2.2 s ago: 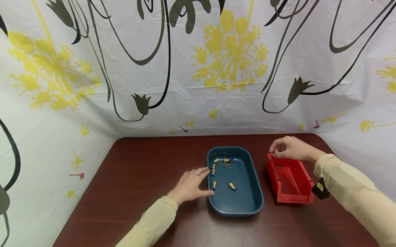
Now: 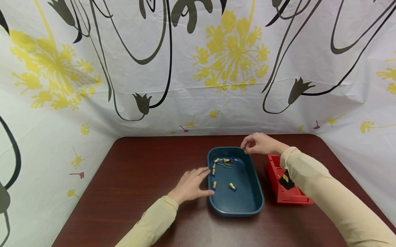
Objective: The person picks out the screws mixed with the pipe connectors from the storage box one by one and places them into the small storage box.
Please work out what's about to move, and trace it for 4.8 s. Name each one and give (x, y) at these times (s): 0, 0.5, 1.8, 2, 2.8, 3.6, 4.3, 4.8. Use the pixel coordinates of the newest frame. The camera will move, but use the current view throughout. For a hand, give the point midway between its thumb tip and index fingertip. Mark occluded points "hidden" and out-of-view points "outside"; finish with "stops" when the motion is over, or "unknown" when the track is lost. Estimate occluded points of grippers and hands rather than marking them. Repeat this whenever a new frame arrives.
small metal screw: (223, 165) (223, 165) hidden hidden (219, 166) (220, 166) (226, 161) (238, 159)
right hand: (247, 151) (230, 157) (228, 164) (228, 165) (224, 171) (225, 167) (231, 160) (242, 158)

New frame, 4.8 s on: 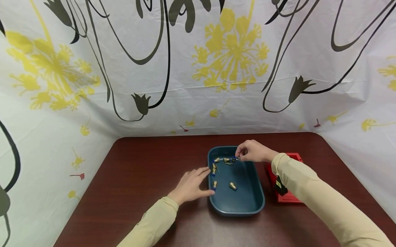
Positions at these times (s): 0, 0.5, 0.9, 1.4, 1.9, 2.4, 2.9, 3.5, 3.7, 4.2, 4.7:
small metal screw: (238, 158) (254, 155) (268, 154) (279, 155) (285, 159) hidden hidden hidden hidden hidden hidden
right hand: (242, 158) (258, 156) (271, 155) (283, 157) (288, 159) (287, 160) (264, 152) (232, 157) (226, 161) (221, 165) (219, 166)

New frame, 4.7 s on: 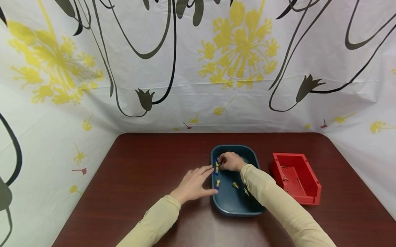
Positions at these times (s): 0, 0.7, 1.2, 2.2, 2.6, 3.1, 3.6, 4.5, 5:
small metal screw: (220, 165) (220, 166) (221, 166) (228, 161) (232, 160) (242, 161) (252, 160) (273, 156) (286, 154)
right hand: (223, 165) (224, 167) (226, 168) (232, 163) (236, 161) (246, 161) (256, 160) (277, 155) (289, 155)

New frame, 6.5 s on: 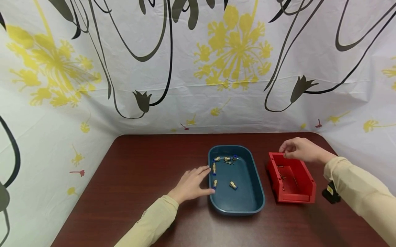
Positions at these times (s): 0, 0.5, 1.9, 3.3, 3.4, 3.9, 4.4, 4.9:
right hand: (286, 154) (260, 150) (228, 160) (228, 168) stops

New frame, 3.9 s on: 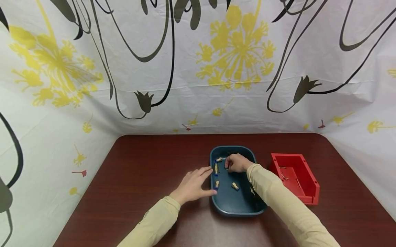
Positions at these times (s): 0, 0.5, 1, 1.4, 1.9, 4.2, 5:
small metal screw: (228, 169) (227, 170) (226, 169) (226, 165) (228, 158) (284, 151) (290, 161)
right hand: (231, 170) (231, 170) (231, 169) (231, 164) (233, 157) (289, 151) (293, 160)

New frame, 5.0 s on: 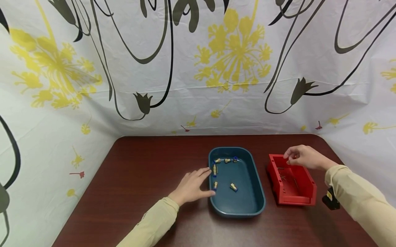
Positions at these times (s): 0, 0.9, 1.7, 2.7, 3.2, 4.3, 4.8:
right hand: (290, 161) (261, 149) (227, 161) (219, 167) (220, 169) stops

